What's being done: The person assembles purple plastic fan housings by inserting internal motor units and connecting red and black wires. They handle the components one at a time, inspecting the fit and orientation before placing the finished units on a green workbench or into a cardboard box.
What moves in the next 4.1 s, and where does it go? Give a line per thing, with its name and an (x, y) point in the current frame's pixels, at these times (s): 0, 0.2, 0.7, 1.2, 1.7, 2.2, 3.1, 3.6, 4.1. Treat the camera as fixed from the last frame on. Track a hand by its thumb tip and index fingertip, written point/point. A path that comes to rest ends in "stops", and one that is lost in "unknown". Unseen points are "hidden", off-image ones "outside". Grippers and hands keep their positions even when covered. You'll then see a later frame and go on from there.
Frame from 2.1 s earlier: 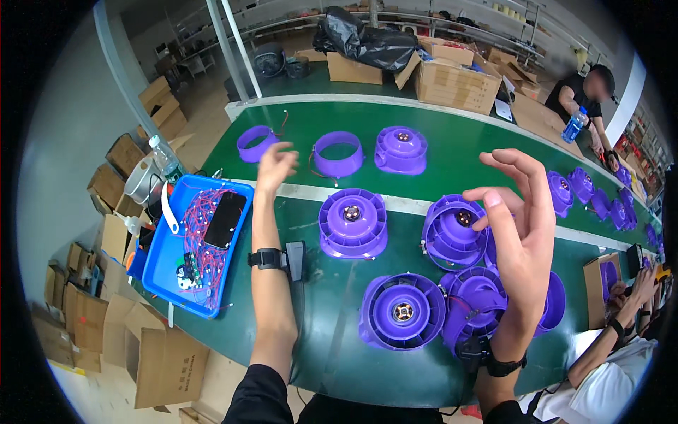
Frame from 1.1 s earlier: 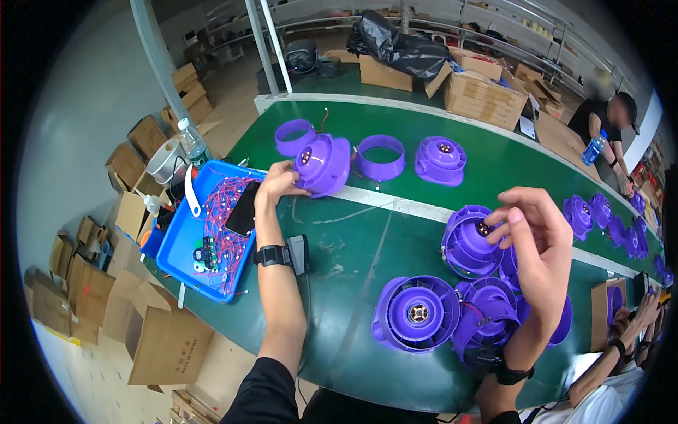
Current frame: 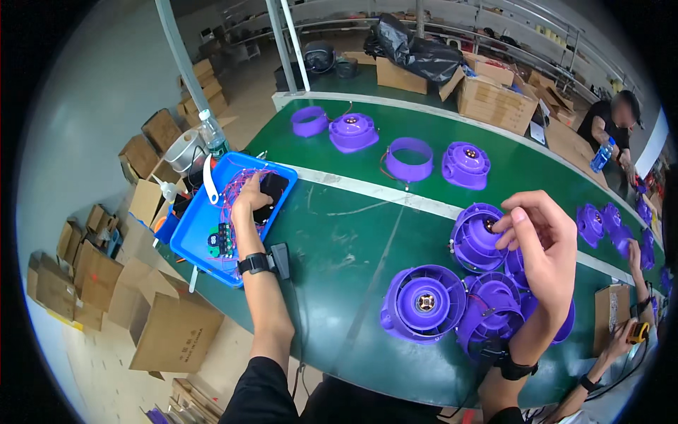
purple ring housing with wire: (426, 302) (426, 302) (426, 302) (426, 302) (426, 302) (426, 302) (423, 302) (380, 249) (360, 230)
left hand: (269, 198)/(259, 173) (261, 203)/(253, 174) (261, 211)/(254, 187) (275, 181)/(267, 163) (260, 209)/(246, 192) (259, 207)/(248, 193) (436, 276)/(438, 261) (374, 218)/(383, 212) (363, 194)/(372, 185)

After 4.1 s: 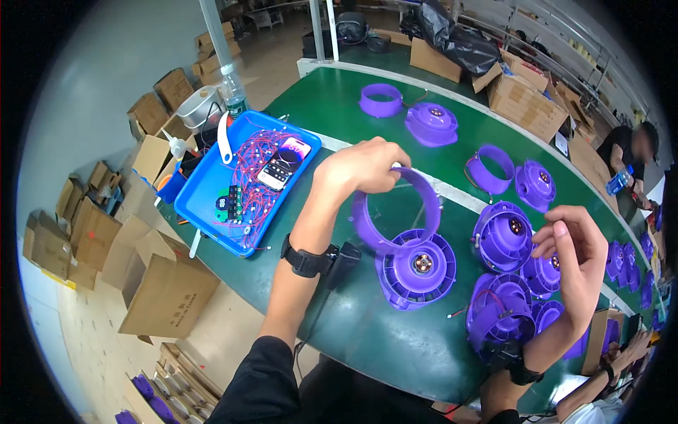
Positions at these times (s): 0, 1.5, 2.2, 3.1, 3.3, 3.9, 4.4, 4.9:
purple ring housing with wire: (396, 210) (631, 187) (613, 180) (632, 195) (628, 205) (619, 191) (616, 205) (612, 201)
left hand: (401, 172)/(409, 164) (532, 225)/(575, 133) (531, 173)/(521, 134) (534, 229)/(524, 138) (518, 255)/(548, 165) (509, 141)/(517, 172) (539, 288)/(561, 155) (535, 273)/(551, 197)
right hand: (557, 222)/(548, 218) (593, 221)/(599, 168) (547, 227)/(585, 169) (581, 216)/(581, 197) (611, 218)/(593, 200) (513, 285)/(617, 183) (618, 239)/(595, 177) (609, 241)/(602, 177)

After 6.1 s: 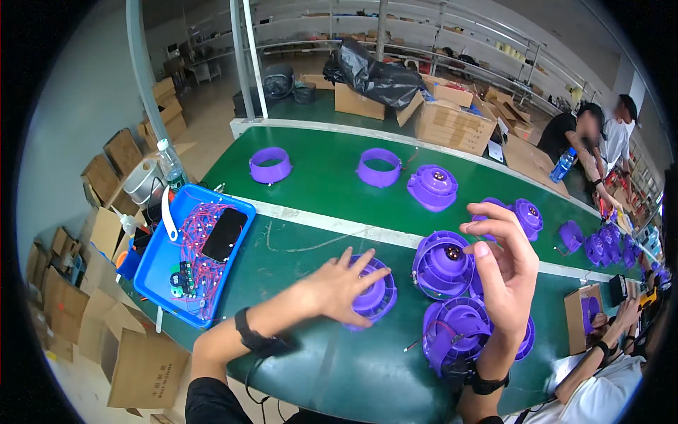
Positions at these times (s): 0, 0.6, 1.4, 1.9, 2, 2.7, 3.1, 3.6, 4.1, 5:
purple fan base with motor: (367, 290) (323, 179) (377, 176) stops
purple ring housing with wire: (443, 268) (443, 268) (436, 264) (387, 253) (382, 235) (344, 159) (511, 224) (553, 221) (555, 234) (562, 235)
purple fan base with motor: (447, 261) (447, 261) (433, 258) (375, 296) stops
left hand: (366, 319)/(384, 269) (333, 186)/(327, 166) (428, 232)/(438, 230) (345, 211)/(374, 198) (336, 188)/(358, 172) (287, 149)/(296, 128) (412, 223)/(420, 180) (463, 273)/(411, 139) (392, 193)/(390, 149) (444, 239)/(437, 165)
right hand: (477, 246)/(474, 227) (491, 248)/(489, 235) (522, 249)/(517, 238) (514, 264)/(510, 252) (505, 264)/(503, 252) (490, 252)/(492, 210) (476, 241)/(504, 185) (471, 263)/(505, 216) (495, 254)/(510, 206) (499, 241)/(512, 203)

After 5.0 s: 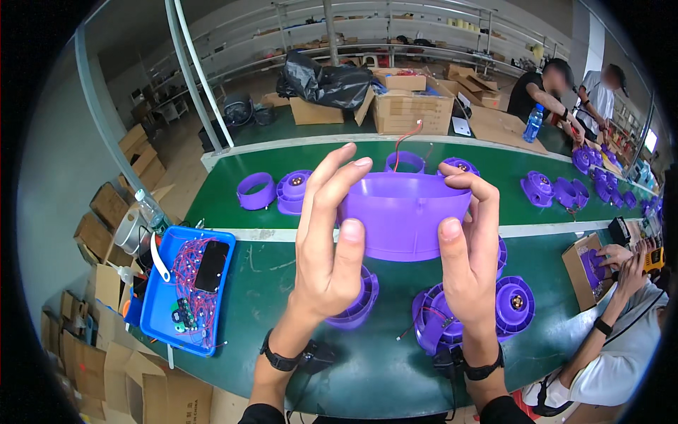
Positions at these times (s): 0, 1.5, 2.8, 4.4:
purple ring housing with wire: (404, 215) (391, 218) (414, 187) (381, 227)
left hand: (373, 232)/(356, 161) (371, 235)/(340, 153) (349, 238)/(312, 161) (323, 205)/(347, 165)
right hand: (437, 221)/(452, 177) (454, 215)/(454, 170) (501, 184)/(431, 170) (437, 228)/(442, 175)

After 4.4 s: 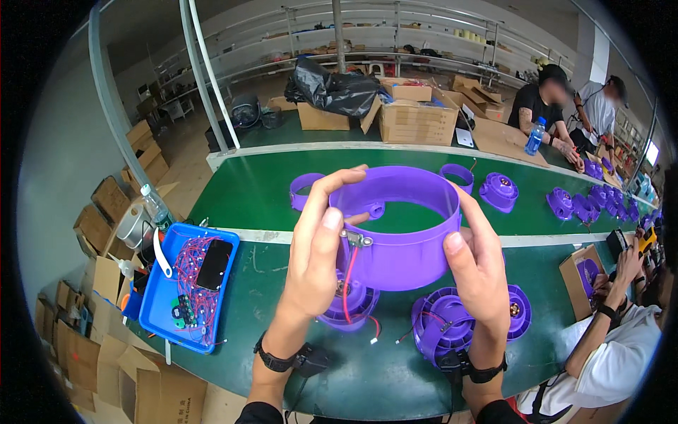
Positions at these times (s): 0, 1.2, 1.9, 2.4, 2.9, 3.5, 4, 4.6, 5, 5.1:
purple ring housing with wire: (394, 227) (449, 217) (450, 253) (277, 203) (259, 198) stops
purple fan base with motor: (349, 299) (349, 299) (349, 299) (349, 299) (349, 299) (305, 226) (325, 194) stops
purple ring housing with wire: (443, 335) (443, 335) (443, 335) (443, 335) (443, 335) (443, 335) (463, 337) (405, 329) (374, 267) (387, 239)
purple fan base with motor: (446, 316) (446, 316) (446, 316) (446, 316) (446, 316) (446, 316) (464, 324) (413, 331) (392, 335) (392, 335)
left hand: (334, 208)/(356, 172) (411, 282)/(377, 169) (393, 320)/(399, 195) (285, 208)/(258, 187) (311, 227)/(310, 212) (277, 226)/(269, 216) (447, 335)/(459, 293) (389, 301)/(404, 292) (346, 250)/(356, 200) (356, 246)/(362, 185)
right hand: (439, 234)/(444, 184) (462, 210)/(450, 178) (443, 242)/(441, 202) (447, 236)/(438, 218) (442, 245)/(435, 227) (444, 255)/(439, 234) (451, 252)/(442, 230) (464, 244)/(456, 225) (442, 245)/(440, 212) (434, 238)/(437, 194)

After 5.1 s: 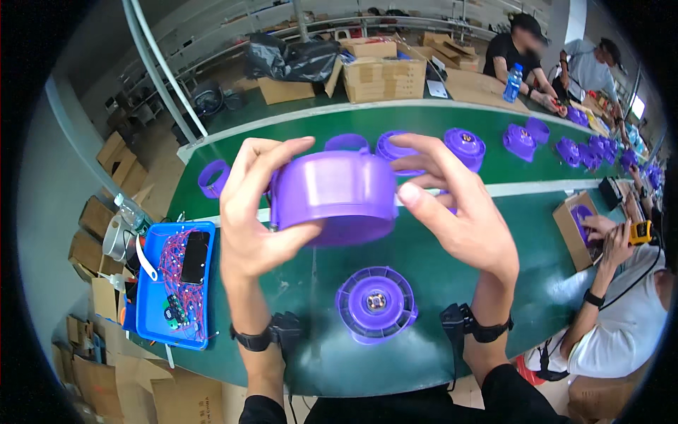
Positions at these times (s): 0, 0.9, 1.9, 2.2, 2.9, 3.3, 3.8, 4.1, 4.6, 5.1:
purple ring housing with wire: (334, 198) (365, 162) (333, 173) (322, 196) (342, 167) (347, 177) (349, 176) (288, 166) (300, 180) (330, 167)
left hand: (315, 213)/(308, 144) (323, 170)/(294, 120) (236, 188)/(282, 124) (219, 171)/(290, 127) (294, 206)/(266, 122) (257, 176)/(288, 128) (268, 162)/(307, 133) (359, 223)/(268, 116) (262, 159)/(317, 123) (315, 178)/(287, 121)
right hand: (396, 191)/(398, 142) (380, 182)/(412, 125) (401, 171)/(379, 150) (388, 187)/(406, 120) (390, 183)/(376, 140) (413, 170)/(424, 105) (371, 214)/(416, 105) (367, 211)/(409, 105) (409, 182)/(426, 99) (374, 180)/(391, 119)

